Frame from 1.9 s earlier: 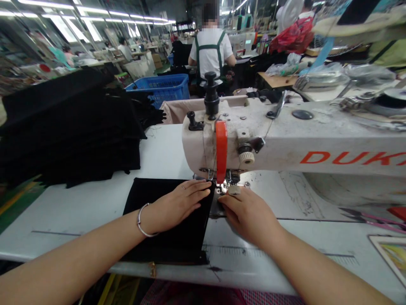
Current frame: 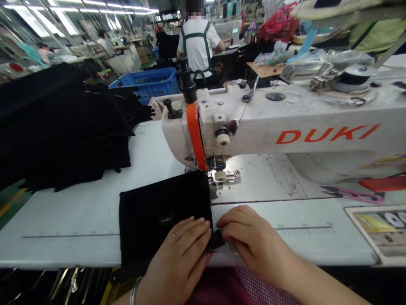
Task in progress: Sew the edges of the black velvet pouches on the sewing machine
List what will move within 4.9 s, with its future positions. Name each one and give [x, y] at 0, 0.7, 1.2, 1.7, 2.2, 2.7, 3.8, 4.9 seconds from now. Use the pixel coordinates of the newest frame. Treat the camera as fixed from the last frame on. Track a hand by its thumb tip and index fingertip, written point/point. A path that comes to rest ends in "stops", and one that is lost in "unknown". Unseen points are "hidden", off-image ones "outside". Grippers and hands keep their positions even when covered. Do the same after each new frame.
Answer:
black velvet zipper pouch: [166, 222] [169, 190] [170, 171] [170, 161] [170, 171] [170, 166] [166, 167] [149, 190]
left hand: [206, 253]/[215, 233] [205, 219]/[211, 209] [205, 196]/[209, 187] [199, 190]/[202, 189] [203, 190]/[207, 192] [204, 181]/[207, 182] [201, 179]/[205, 180] [188, 205]/[197, 193]
right hand: [232, 234]/[222, 242] [220, 212]/[209, 211] [222, 196]/[209, 187] [221, 185]/[228, 192] [214, 194]/[210, 194] [216, 185]/[212, 186] [214, 182]/[209, 184] [217, 189]/[209, 181]

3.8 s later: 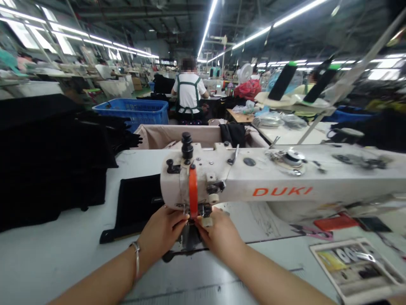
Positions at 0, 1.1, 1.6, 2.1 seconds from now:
black velvet zipper pouch: [149, 203] [125, 233] [139, 232] outside
left hand: [185, 218]/[190, 218] [169, 251]/[181, 235] [178, 257]/[184, 254] outside
right hand: [199, 221]/[194, 223] [202, 230]/[195, 221] [217, 242]/[210, 242] outside

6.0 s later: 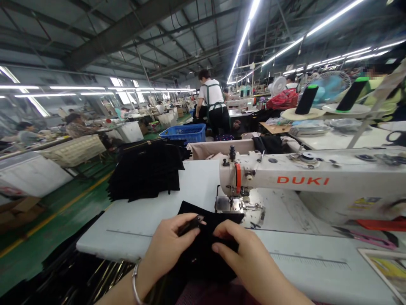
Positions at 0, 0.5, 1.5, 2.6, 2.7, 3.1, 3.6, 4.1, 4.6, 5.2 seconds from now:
black velvet zipper pouch: [202, 246] [201, 263] [203, 264] [204, 265] [204, 265] [194, 264] [194, 247] [202, 221] stops
left hand: [199, 231]/[204, 222] [197, 238]/[202, 230] [201, 243]/[202, 240] [205, 242]/[206, 237] [204, 242]/[205, 236] [198, 234]/[200, 231] [217, 210]/[215, 209] [226, 211]/[232, 206] stops
right hand: [218, 248]/[217, 240] [225, 244]/[223, 248] [219, 251]/[217, 251] [220, 247]/[219, 251] [221, 247]/[220, 251] [217, 253]/[215, 254] [220, 236]/[217, 237] [238, 224]/[230, 224] stops

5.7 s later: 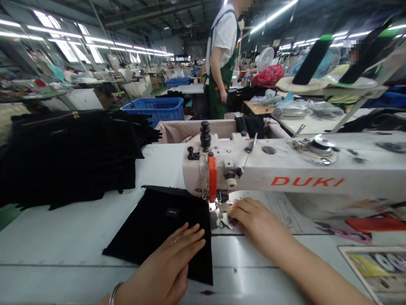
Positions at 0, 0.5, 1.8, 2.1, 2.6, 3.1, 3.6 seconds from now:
black velvet zipper pouch: [166, 231] [166, 231] [170, 217] [172, 216] [171, 215] [171, 210] [172, 191]
left hand: [181, 270]/[210, 244] [177, 226]/[181, 221] [202, 262]/[212, 257] [203, 263]/[212, 260] [203, 267]/[211, 270] [201, 254]/[209, 255] [201, 222]/[208, 223]
right hand: [240, 219]/[230, 217] [215, 297]/[210, 262] [216, 276]/[208, 273] [217, 276]/[210, 276] [221, 269]/[210, 261] [218, 262]/[207, 256] [216, 233]/[208, 227]

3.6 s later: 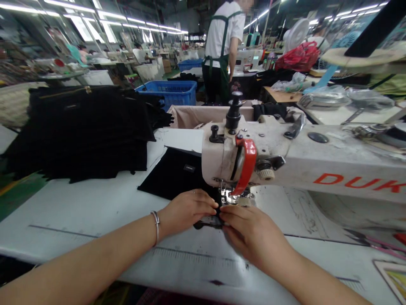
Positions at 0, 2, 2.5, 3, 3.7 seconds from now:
black velvet zipper pouch: [183, 178] hidden [169, 249] [176, 255] [186, 258]
right hand: [228, 225]/[219, 218] [228, 212]/[219, 206] [220, 222]/[211, 217] [226, 223]/[216, 220] [227, 245]/[219, 246]

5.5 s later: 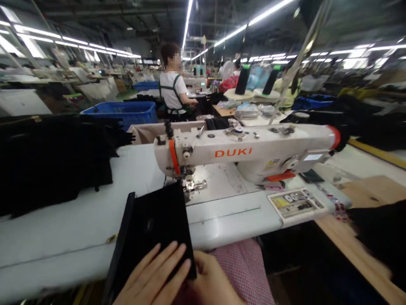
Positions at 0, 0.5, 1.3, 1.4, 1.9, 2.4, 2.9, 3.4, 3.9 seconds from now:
black velvet zipper pouch: [155, 233] [158, 237] [157, 236] [157, 237] [154, 231] [156, 212] [157, 195] [157, 181] [155, 171]
left hand: [174, 293]/[189, 274] [176, 292]/[188, 276] [178, 294]/[188, 284] [178, 295]/[187, 286] [178, 255]/[192, 234] [179, 246]/[186, 243] [176, 229]/[184, 228] [174, 210]/[183, 207] [177, 191]/[181, 193]
right hand: [178, 276]/[179, 275] [187, 282]/[188, 296] [193, 299]/[185, 297] [197, 287]/[190, 289] [190, 272]/[185, 280] [187, 247]/[180, 251] [187, 229]/[180, 227] [186, 209]/[179, 206] [188, 202]/[181, 195]

